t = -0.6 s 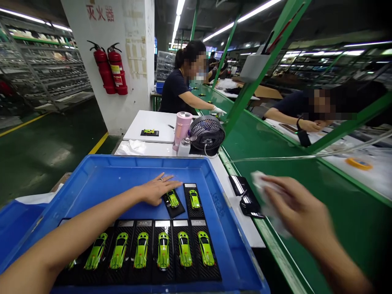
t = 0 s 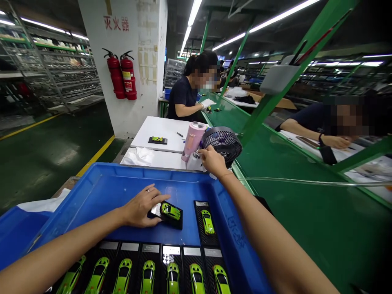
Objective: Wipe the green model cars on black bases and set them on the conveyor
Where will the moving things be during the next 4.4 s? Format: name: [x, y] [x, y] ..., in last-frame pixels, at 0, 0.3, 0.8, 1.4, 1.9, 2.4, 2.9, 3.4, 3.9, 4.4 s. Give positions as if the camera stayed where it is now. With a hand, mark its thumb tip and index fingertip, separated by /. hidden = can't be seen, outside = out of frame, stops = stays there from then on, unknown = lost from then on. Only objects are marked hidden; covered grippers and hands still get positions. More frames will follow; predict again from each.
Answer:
white wiping cloth: [201, 157] [200, 157] [213, 155] outside outside outside outside outside outside outside
green model car on black base: [169, 212] [163, 204] [132, 248] outside outside outside outside outside outside outside
left hand: [160, 220]/[172, 197] [164, 213]/[165, 179] [119, 208]/[124, 186] [159, 264]/[182, 249] [164, 255]/[187, 255] [172, 253]/[189, 258] [164, 246]/[196, 257] [164, 251]/[189, 254] [171, 263]/[181, 252] [181, 286]/outside
right hand: [199, 157]/[200, 152] [199, 158]/[201, 153] [218, 151]/[211, 146] outside outside outside outside outside outside outside

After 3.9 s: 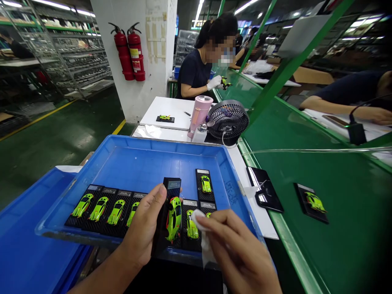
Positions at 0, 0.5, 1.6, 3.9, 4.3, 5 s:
white wiping cloth: [204, 237] [195, 211] [186, 244] hidden [210, 130] [205, 125]
green model car on black base: [173, 217] [169, 244] [169, 208] hidden hidden hidden
green model car on black base: [205, 185] [205, 185] [205, 185] [191, 182] [166, 164] [149, 178]
left hand: [169, 184]/[178, 185] [176, 201]/[194, 222] [161, 192]/[169, 192] [180, 184]/[193, 170] [169, 171]/[175, 149] [140, 155]/[144, 149]
right hand: [212, 234]/[194, 216] [209, 220]/[183, 207] [194, 228]/[188, 221] unknown

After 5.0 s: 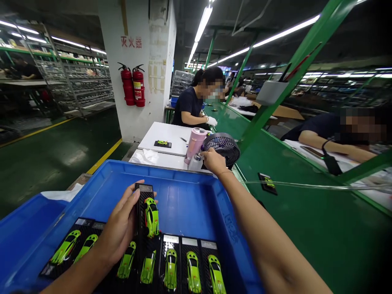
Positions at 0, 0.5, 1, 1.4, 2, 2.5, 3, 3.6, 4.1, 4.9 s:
white wiping cloth: [202, 155] [203, 267] [199, 288] [201, 278] [196, 279] outside outside [208, 265] outside outside
green model car on black base: [149, 217] [173, 270] outside [182, 273] [189, 284] [177, 270] [179, 267] [176, 265] [177, 271] [269, 293]
left hand: [141, 191]/[144, 182] [160, 219]/[181, 220] [173, 233]/[187, 226] [168, 223]/[185, 223] [170, 228]/[180, 225] [161, 222]/[179, 228] [164, 230]/[172, 233] [160, 231]/[167, 234] [162, 232]/[171, 234] [202, 220]/[204, 198]
right hand: [201, 154]/[202, 151] [219, 279]/[197, 261] outside/[191, 275] [212, 290]/[201, 266] [210, 291]/[194, 271] outside/[203, 274] [211, 288]/[198, 268] [215, 276]/[194, 258] [202, 285]/[195, 291] outside

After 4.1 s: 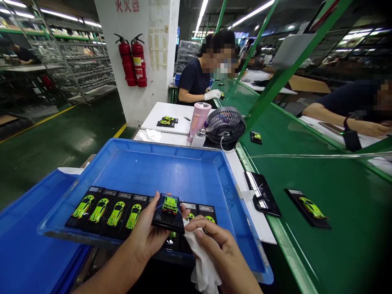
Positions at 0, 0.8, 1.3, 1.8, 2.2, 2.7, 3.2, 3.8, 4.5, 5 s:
white wiping cloth: [202, 261] outside [309, 259] [326, 223] [209, 139] [210, 140] [218, 172] [183, 225] [194, 246] [181, 225]
green model car on black base: [170, 210] [249, 224] outside stops
green model car on black base: [210, 221] [210, 221] [210, 221] [210, 221] [216, 217] [191, 183] [157, 187] [180, 231] [177, 223] [177, 221]
left hand: [163, 193]/[171, 195] [197, 179]/[202, 163] [206, 220]/[216, 201] [215, 210]/[220, 194] [221, 213]/[211, 215] [193, 173]/[187, 181] [146, 166]/[157, 164] [164, 190]/[180, 189] [164, 186]/[185, 190] [165, 188]/[168, 182]
right hand: [194, 226]/[188, 231] [268, 254]/[261, 240] unknown

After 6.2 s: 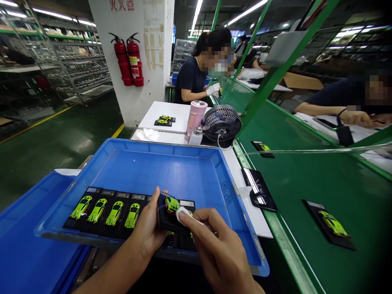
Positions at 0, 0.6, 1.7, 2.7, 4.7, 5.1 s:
white wiping cloth: [185, 216] [197, 210] [202, 258] [203, 216] [320, 231] [206, 138]
green model car on black base: [171, 210] [171, 225] [171, 229] [191, 250] hidden [336, 228]
green model car on black base: [189, 217] [189, 217] [189, 217] hidden [201, 221] [201, 209]
left hand: [163, 189]/[169, 191] [166, 190]/[180, 196] [161, 190]/[183, 193] [184, 207]/[201, 220] [190, 222]/[212, 206] [186, 213]/[205, 198]
right hand: [198, 229]/[181, 213] [206, 217]/[193, 201] [192, 229]/[185, 227] [227, 233]/[207, 216] [330, 208]/[312, 203] [200, 129]/[203, 125]

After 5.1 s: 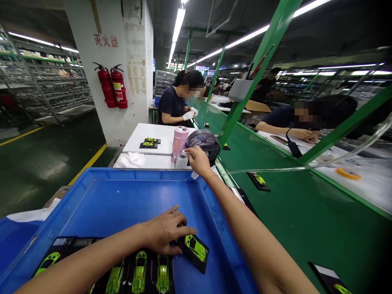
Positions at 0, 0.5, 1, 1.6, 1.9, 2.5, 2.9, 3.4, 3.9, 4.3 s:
white wiping cloth: [191, 163] [186, 155] [199, 209] [184, 277] [197, 271] [193, 293] [178, 286] [183, 266] [193, 275] [225, 281]
green model car on black base: [195, 248] [175, 224] [144, 236] [170, 278] [166, 269] [167, 266] [167, 268] outside outside outside
left hand: [179, 256]/[197, 232] [175, 236]/[177, 196] [131, 201]/[145, 194] [150, 231]/[178, 229] [147, 223]/[173, 222] [148, 223]/[171, 221] [158, 230]/[163, 219] [166, 235]/[179, 238] [172, 245]/outside [158, 232]/[185, 272]
right hand: [184, 155]/[186, 151] [183, 156]/[185, 153] [196, 189]/[185, 180] outside/[175, 273] [207, 288]/[191, 265] outside/[189, 289] outside/[173, 286] [200, 274]/[180, 261] [200, 278]/[177, 280] [223, 265]/[203, 265]

